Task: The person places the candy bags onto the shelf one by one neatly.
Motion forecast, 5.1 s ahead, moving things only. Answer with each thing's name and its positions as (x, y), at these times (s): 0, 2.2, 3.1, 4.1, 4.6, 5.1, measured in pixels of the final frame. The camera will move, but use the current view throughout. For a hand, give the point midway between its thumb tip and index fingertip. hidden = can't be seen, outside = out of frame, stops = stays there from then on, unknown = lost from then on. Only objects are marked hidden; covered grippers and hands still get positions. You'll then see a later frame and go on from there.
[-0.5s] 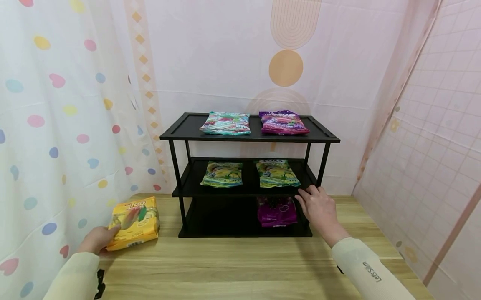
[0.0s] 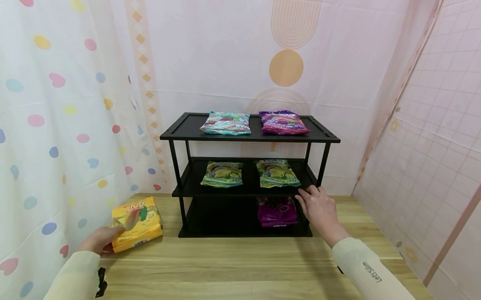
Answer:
yellow mango candy bag: (137, 224) hidden hidden (143, 202) (169, 204) (192, 210)

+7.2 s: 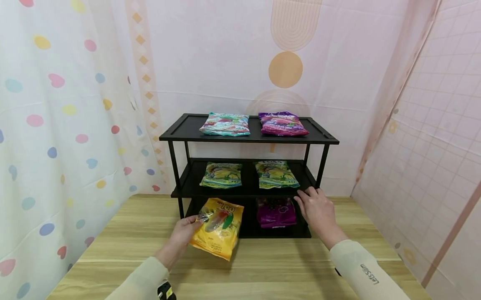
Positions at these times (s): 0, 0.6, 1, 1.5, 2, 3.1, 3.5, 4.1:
yellow mango candy bag: (219, 227) (219, 219) (217, 220) (217, 220) (218, 220) (217, 220) (217, 219) (217, 216)
left hand: (193, 219) (192, 215) (189, 216) (194, 213) (207, 224) (206, 236) (206, 232) (205, 231)

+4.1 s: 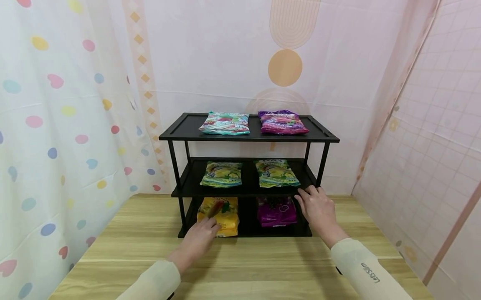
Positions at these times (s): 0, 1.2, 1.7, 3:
left hand: (206, 230) (215, 236) (215, 233) (218, 238)

